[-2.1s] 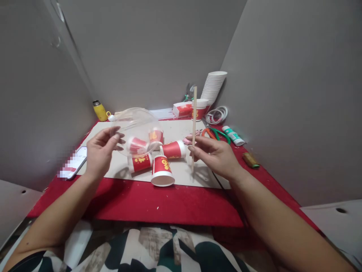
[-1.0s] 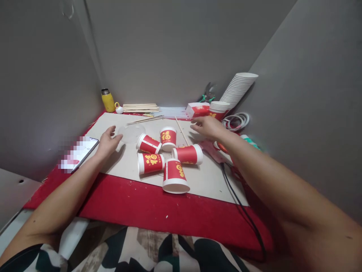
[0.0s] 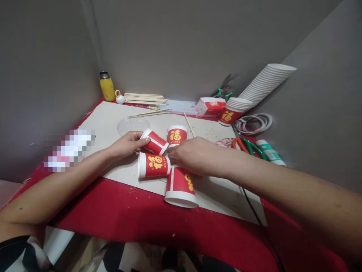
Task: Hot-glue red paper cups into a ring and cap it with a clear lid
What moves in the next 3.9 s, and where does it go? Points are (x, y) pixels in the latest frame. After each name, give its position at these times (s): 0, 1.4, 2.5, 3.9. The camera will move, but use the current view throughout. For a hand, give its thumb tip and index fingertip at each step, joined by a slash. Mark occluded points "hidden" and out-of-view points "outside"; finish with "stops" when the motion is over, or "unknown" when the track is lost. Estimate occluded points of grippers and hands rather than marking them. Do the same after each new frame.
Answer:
left hand: (154, 140)/(155, 144) (154, 141)/(153, 142) (144, 129)/(141, 129) (146, 128)/(141, 124)
right hand: (178, 159)/(178, 164) (180, 160)/(178, 165) (169, 148)/(166, 141) (211, 137)/(210, 131)

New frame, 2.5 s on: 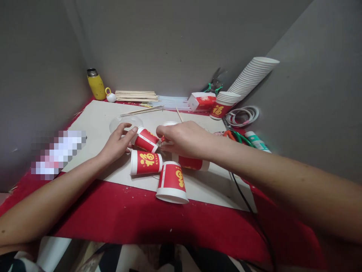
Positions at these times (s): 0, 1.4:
right hand: (162, 145)/(160, 139) (203, 132)/(202, 127)

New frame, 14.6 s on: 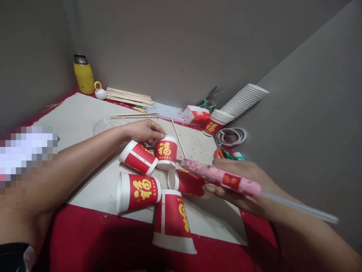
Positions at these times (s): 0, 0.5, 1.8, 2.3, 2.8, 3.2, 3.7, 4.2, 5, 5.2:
pink hot glue gun: (222, 178) (257, 217) hidden (235, 214) (248, 217) (233, 214) (237, 216) (238, 224) (240, 239) (238, 233)
left hand: (167, 141)/(166, 142) (169, 140)/(167, 141) (199, 136)/(205, 142) (203, 138)/(206, 145) (207, 144)/(208, 150) (208, 143)/(207, 150) (202, 141)/(207, 148) (274, 188)/(280, 202) (175, 266)/(188, 255) (172, 257)/(186, 246)
right hand: (201, 186)/(215, 189) (231, 216)/(246, 223) unknown

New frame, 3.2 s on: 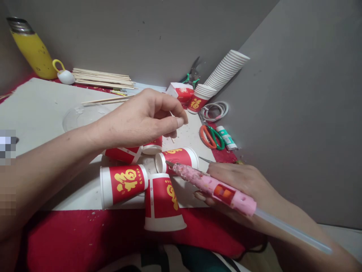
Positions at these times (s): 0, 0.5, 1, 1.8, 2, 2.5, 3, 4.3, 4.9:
pink hot glue gun: (215, 188) (218, 189) (219, 196) (221, 209) (219, 205) (238, 226) (224, 213) (224, 206) (224, 206)
left hand: (186, 122)/(187, 129) (180, 120)/(186, 128) (254, 164)/(260, 177) (163, 250)/(175, 236) (160, 242)/(173, 227) (156, 239)/(171, 224) (160, 243)/(172, 224) (156, 240)/(171, 221) (155, 237)/(170, 219)

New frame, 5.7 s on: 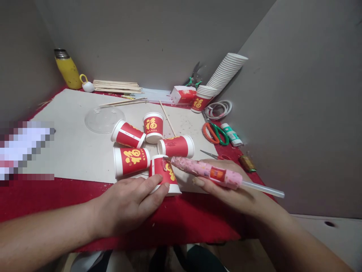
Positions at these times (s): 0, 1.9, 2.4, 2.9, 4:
pink hot glue gun: (208, 172) (246, 136) (233, 145) (214, 158) (181, 166)
left hand: (153, 197)/(164, 187) (94, 116)/(92, 111) (105, 130)/(103, 127) (126, 158)/(114, 132) (128, 173)/(123, 132)
right hand: (193, 179)/(178, 168) (224, 137)/(217, 151) unknown

